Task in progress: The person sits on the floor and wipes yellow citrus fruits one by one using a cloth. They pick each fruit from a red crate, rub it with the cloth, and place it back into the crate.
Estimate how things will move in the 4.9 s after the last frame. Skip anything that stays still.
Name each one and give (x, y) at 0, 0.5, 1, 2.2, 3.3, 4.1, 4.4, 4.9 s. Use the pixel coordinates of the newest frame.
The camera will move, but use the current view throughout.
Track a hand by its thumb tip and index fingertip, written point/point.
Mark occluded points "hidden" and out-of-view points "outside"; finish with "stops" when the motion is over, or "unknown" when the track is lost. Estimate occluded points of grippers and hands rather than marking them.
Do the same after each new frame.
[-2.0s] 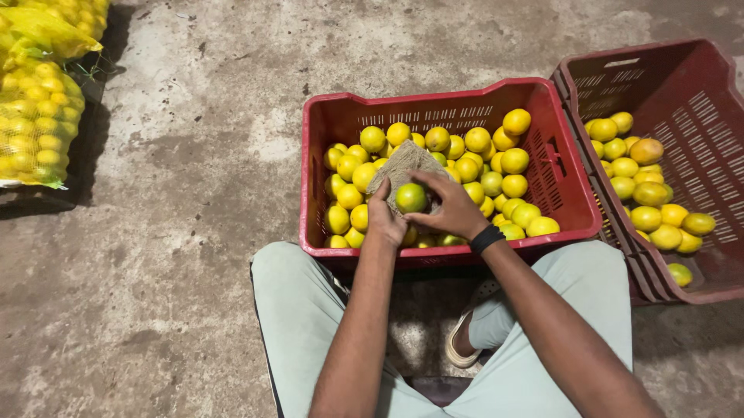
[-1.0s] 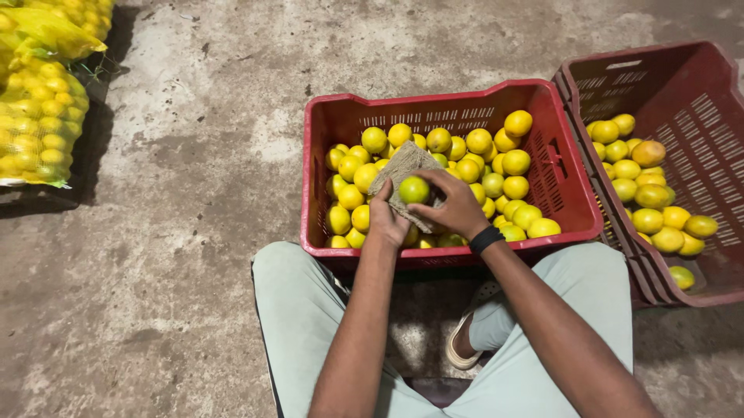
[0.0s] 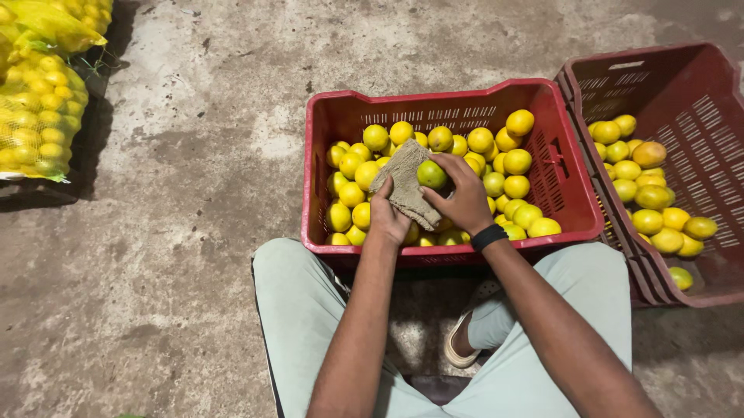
green citrus fruit: (431, 174) (420, 186) (419, 191) (443, 175) (639, 132) stops
yellow citrus fruit: (517, 161) (517, 161) (517, 161) (517, 161) (512, 161) (490, 177) (461, 167) (417, 197)
right hand: (422, 191)/(431, 157) (413, 207)/(417, 170) (411, 209)/(413, 174) (434, 188)/(440, 158) (503, 179)/(511, 148) (485, 194)/(486, 164) (462, 188)/(456, 151) (417, 214)/(416, 180)

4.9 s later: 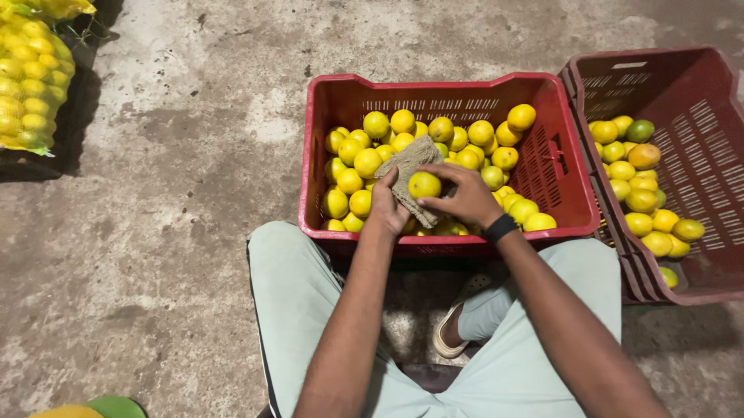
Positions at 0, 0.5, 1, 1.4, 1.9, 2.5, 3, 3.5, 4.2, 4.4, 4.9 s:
yellow citrus fruit: (424, 186) (422, 184) (425, 189) (430, 179) (432, 177) (429, 180) (429, 186) (435, 172) (435, 162) (427, 177) (427, 181)
right hand: (421, 204)/(422, 170) (421, 201)/(424, 169) (427, 207)/(430, 173) (423, 199)/(428, 159) (425, 196)/(428, 158) (425, 199)/(431, 165) (424, 207)/(422, 170) (428, 192)/(433, 155) (428, 182)/(434, 146) (424, 198)/(424, 160) (425, 202)/(426, 165)

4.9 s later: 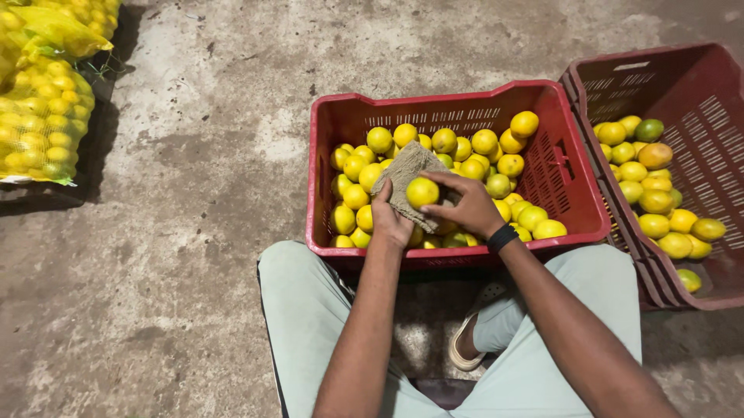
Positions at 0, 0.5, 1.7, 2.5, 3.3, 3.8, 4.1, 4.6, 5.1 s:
yellow citrus fruit: (422, 193) (420, 190) (425, 180) (432, 180) (430, 185) (446, 176) (421, 198) (421, 198) (427, 192)
right hand: (424, 212)/(423, 176) (419, 207)/(424, 177) (427, 192)/(433, 161) (430, 201)/(438, 162) (427, 202)/(434, 171) (437, 188)/(452, 158) (421, 212)/(420, 182) (419, 211)/(418, 182) (418, 205)/(426, 175)

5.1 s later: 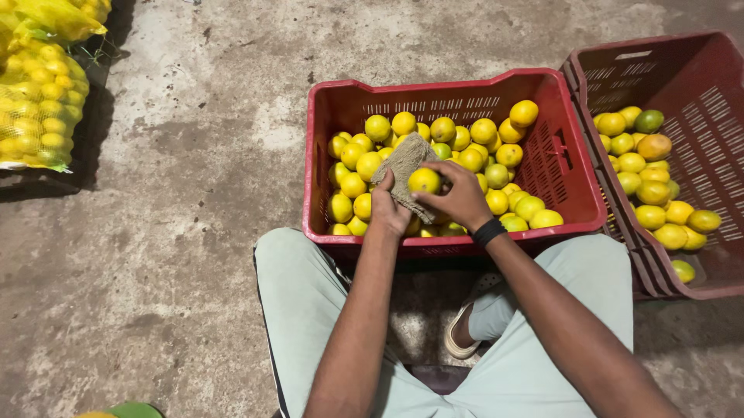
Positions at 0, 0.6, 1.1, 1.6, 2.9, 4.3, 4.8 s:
yellow citrus fruit: (424, 182) (418, 183) (427, 169) (421, 167) (428, 177) (414, 187) (420, 180)
right hand: (416, 196)/(423, 166) (413, 197)/(417, 167) (424, 181)/(434, 154) (432, 163)/(434, 148) (418, 192)/(424, 159) (408, 206)/(412, 173) (418, 200)/(424, 166)

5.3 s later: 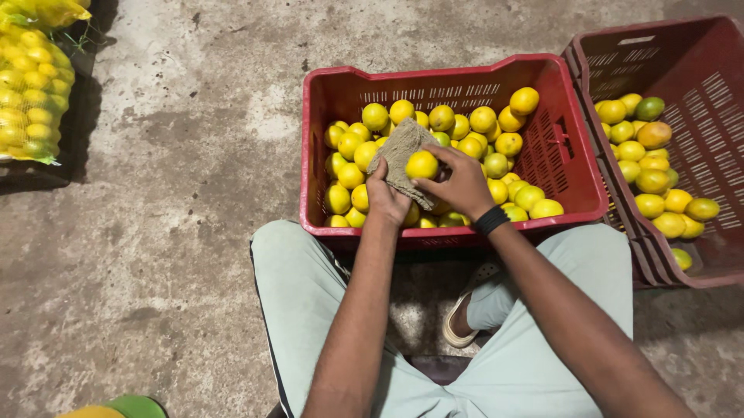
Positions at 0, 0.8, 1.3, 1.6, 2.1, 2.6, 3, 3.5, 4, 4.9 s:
right hand: (417, 183)/(427, 147) (413, 181)/(423, 144) (412, 197)/(411, 157) (417, 179)/(421, 138) (414, 187)/(418, 145) (425, 196)/(418, 161) (425, 193)/(419, 158) (424, 186)/(422, 147) (428, 182)/(429, 146) (423, 194)/(418, 153)

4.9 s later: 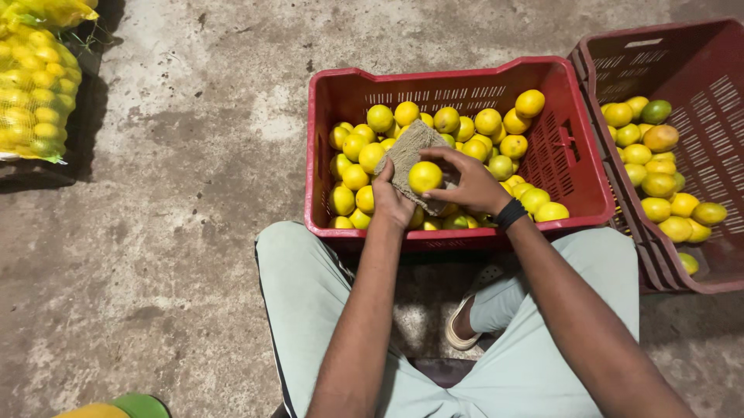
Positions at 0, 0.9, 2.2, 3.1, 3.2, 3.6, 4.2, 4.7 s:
yellow citrus fruit: (425, 178) (498, 122) (698, 186) stops
yellow citrus fruit: (530, 103) (530, 103) (515, 119) (419, 168) (422, 177) stops
left hand: (389, 158)/(409, 148) (386, 160)/(407, 151) (410, 167)/(412, 156) (394, 167)/(415, 157) stops
right hand: (427, 196)/(422, 155) (493, 136)/(513, 105) (490, 149)/(499, 127) (421, 189)/(426, 154) (417, 195)/(423, 157) (421, 190)/(421, 157) (420, 193)/(425, 156) (414, 193)/(421, 157)

